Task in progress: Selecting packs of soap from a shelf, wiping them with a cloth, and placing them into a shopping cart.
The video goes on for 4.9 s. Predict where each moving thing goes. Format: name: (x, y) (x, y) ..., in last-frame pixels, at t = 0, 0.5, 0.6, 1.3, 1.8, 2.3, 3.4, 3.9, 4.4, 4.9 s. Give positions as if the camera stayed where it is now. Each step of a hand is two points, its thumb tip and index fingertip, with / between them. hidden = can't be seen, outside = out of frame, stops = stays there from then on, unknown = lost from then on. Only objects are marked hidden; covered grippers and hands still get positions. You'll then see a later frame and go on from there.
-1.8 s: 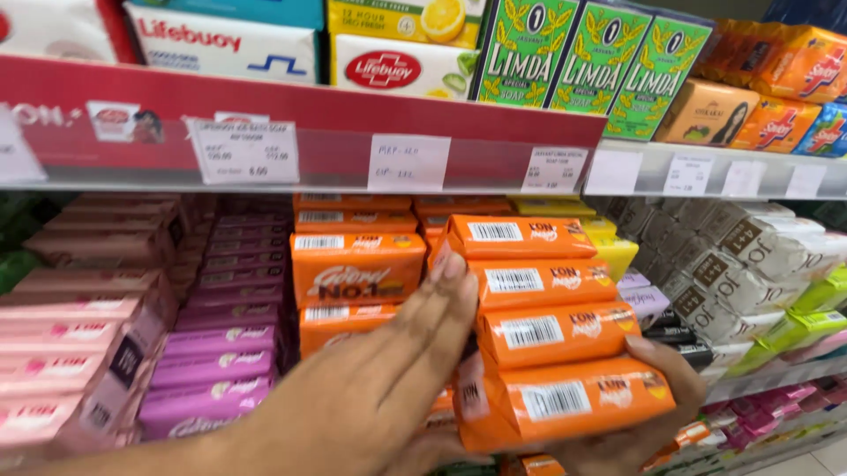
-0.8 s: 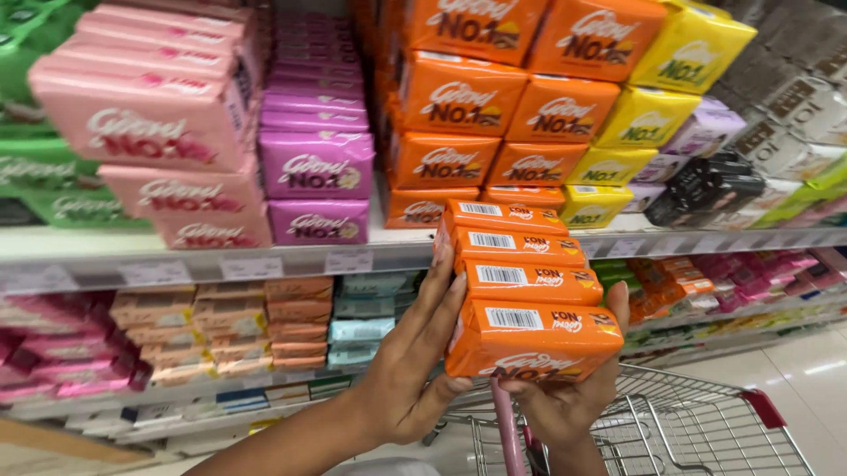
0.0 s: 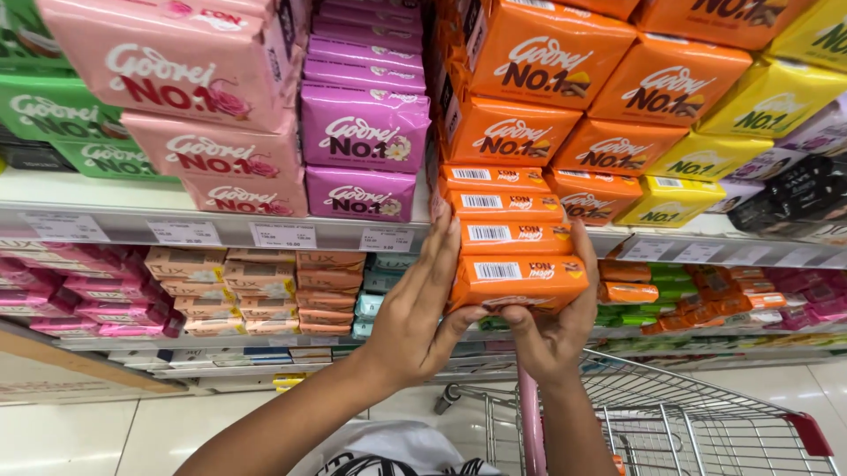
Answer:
orange soap multipack: (511, 241) (514, 216) (513, 220) (514, 225) (537, 162) (530, 169) (524, 154) (553, 167) (654, 101) (579, 71)
left hand: (480, 309)/(449, 220) (483, 275)/(448, 195) (481, 278)/(446, 200) (485, 268)/(442, 188) (468, 215)/(464, 131) (455, 214)/(470, 175) (462, 217)/(490, 172) (476, 221)/(486, 157) (522, 150)/(568, 71) (518, 125)/outside
right hand: (508, 311)/(578, 229) (514, 276)/(572, 195) (513, 277)/(573, 199) (492, 291)/(586, 193) (533, 212)/(585, 163) (498, 235)/(586, 198) (500, 231)/(575, 176) (528, 232)/(606, 171) (585, 187)/(766, 144) (558, 151)/(671, 48)

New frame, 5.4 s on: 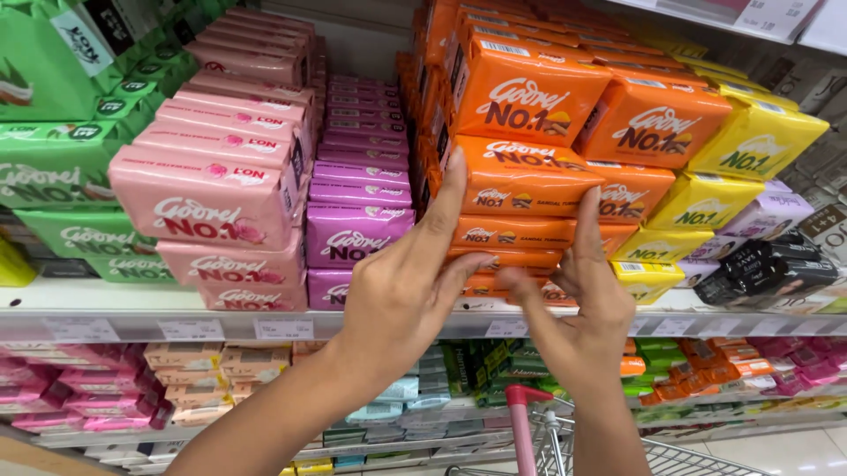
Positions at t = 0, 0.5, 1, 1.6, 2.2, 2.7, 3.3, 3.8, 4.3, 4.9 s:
orange soap multipack: (521, 214) (497, 256) (506, 262) (527, 310) (589, 300) (582, 286) (664, 280) (689, 114) (638, 170) (641, 184)
left hand: (478, 258)/(455, 161) (460, 298)/(438, 231) (447, 310)/(446, 260) (461, 336)/(484, 319) (505, 235)/(468, 122) (479, 191)/(468, 107) (514, 242)/(609, 178) (529, 104)/(635, 5) (524, 26)/outside outside
right hand: (499, 278)/(598, 187) (467, 319)/(564, 240) (494, 322)/(603, 264) (507, 336)/(614, 271) (571, 339)/(683, 298) (573, 332)/(671, 281) (627, 329)/(767, 325) (650, 213)/(782, 185) (718, 202)/(718, 161) (729, 209)/(733, 169)

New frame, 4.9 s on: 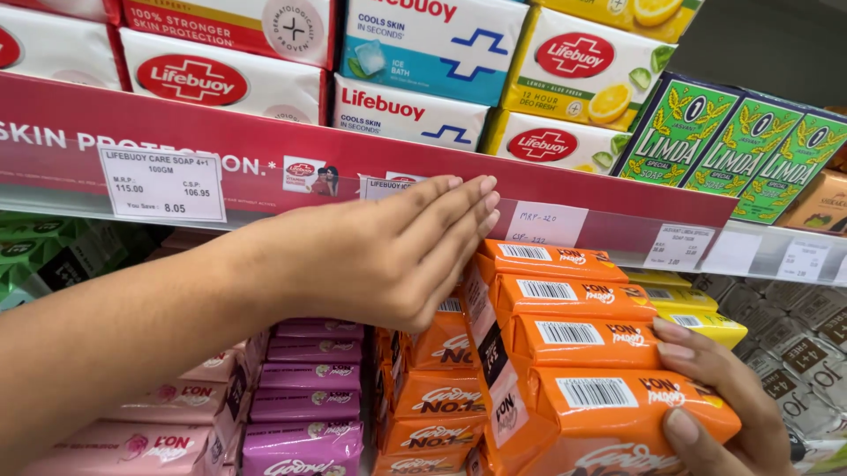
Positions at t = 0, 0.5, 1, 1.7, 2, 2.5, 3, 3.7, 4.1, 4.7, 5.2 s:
orange soap multipack: (589, 364) (598, 373) (594, 363) (583, 363) (540, 448) (376, 463) (333, 369) (338, 327) (333, 315) (324, 332) (355, 323)
left hand: (442, 249)/(481, 199) (440, 252)/(471, 197) (435, 237)/(464, 189) (435, 279)/(474, 224) outside/(423, 366) outside/(263, 416) (271, 447)/(258, 373) (290, 432)/(304, 367) (305, 398)/(306, 326) (290, 405)/(287, 348) (333, 433)/(345, 378)
right hand: (671, 404)/(670, 354) (678, 430)/(681, 377) (611, 451)/(679, 408) (576, 462)/(682, 442) outside outside (345, 414)/(390, 391) (378, 380)/(379, 350) (369, 384)/(370, 330) (381, 395)/(375, 360) (371, 417)/(402, 365)

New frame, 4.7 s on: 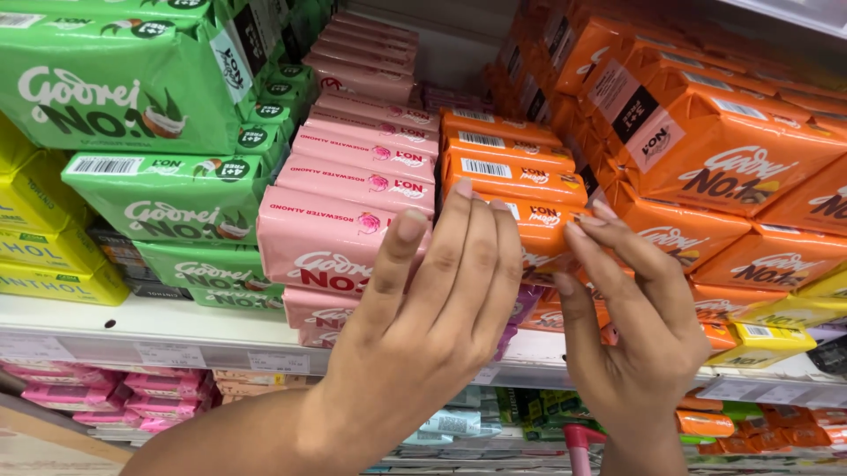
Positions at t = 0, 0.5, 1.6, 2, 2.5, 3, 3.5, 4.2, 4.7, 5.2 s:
wire shopping cart with pink handle: (582, 452) (582, 452) (582, 452) outside outside outside outside stops
left hand: (481, 267)/(486, 202) (494, 306)/(522, 249) outside outside outside outside outside outside outside outside
right hand: (559, 272)/(576, 229) (522, 296)/(570, 245) outside outside outside outside outside outside outside outside

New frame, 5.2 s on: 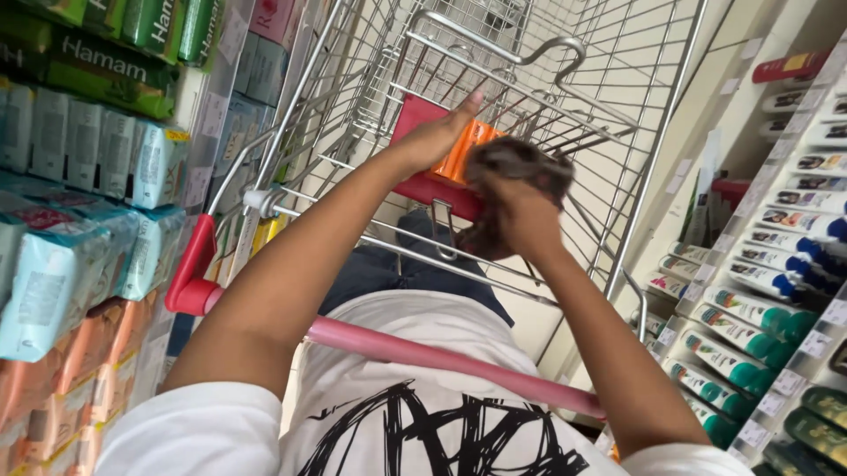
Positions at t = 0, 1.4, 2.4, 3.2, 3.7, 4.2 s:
orange soap multipack: (468, 151) (483, 162) (478, 147) (455, 180) (467, 191) (449, 191)
dark patterned cloth: (516, 192) (517, 223) (492, 213) (501, 204) (498, 216) (508, 228)
left hand: (478, 98)/(474, 105) (470, 182)/(462, 112) (498, 177)/(471, 113) (431, 206)/(447, 150) (438, 207)/(465, 166) (436, 201)/(432, 129)
right hand: (492, 200)/(475, 172) (521, 205)/(521, 177) (513, 172)/(511, 153) (490, 165)/(478, 152) (510, 173)/(503, 160) (489, 189)/(473, 181)

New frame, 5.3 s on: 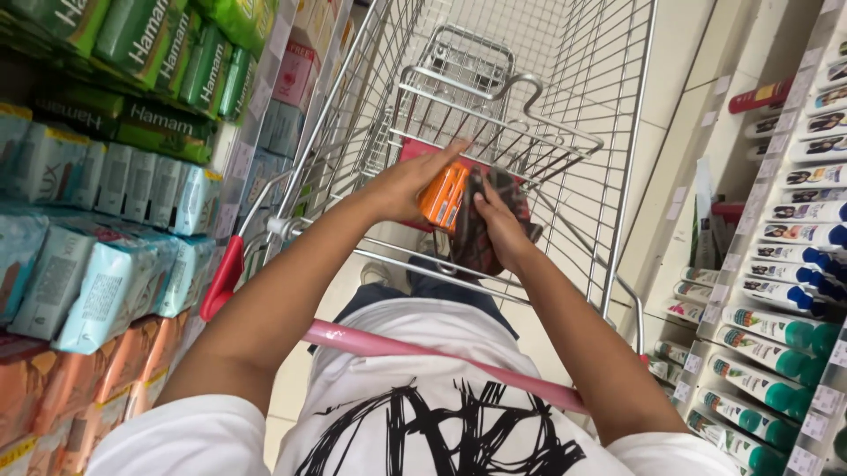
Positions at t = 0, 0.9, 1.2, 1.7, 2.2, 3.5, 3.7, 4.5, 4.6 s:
orange soap multipack: (446, 196) (459, 202) (469, 204) (454, 177) (438, 175) (434, 181) (451, 175) (461, 167) (458, 165)
dark patterned cloth: (487, 222) (495, 232) (498, 233) (498, 227) (489, 226) (498, 203) (486, 224) stops
left hand: (438, 229)/(468, 138) (456, 220)/(461, 162) (459, 228)/(480, 145) (463, 227)/(435, 139) (453, 198)/(429, 138) (422, 213)/(435, 165) (427, 212)/(433, 170) (447, 196)/(453, 152) (446, 193)/(450, 146)
right hand: (477, 191)/(477, 173) (493, 188)/(488, 180) (502, 192)/(492, 179) (480, 195)/(473, 186) (459, 195)/(452, 192) (444, 187)/(441, 158) (490, 172)/(492, 153) (495, 184)/(490, 166) (500, 180)/(501, 164)

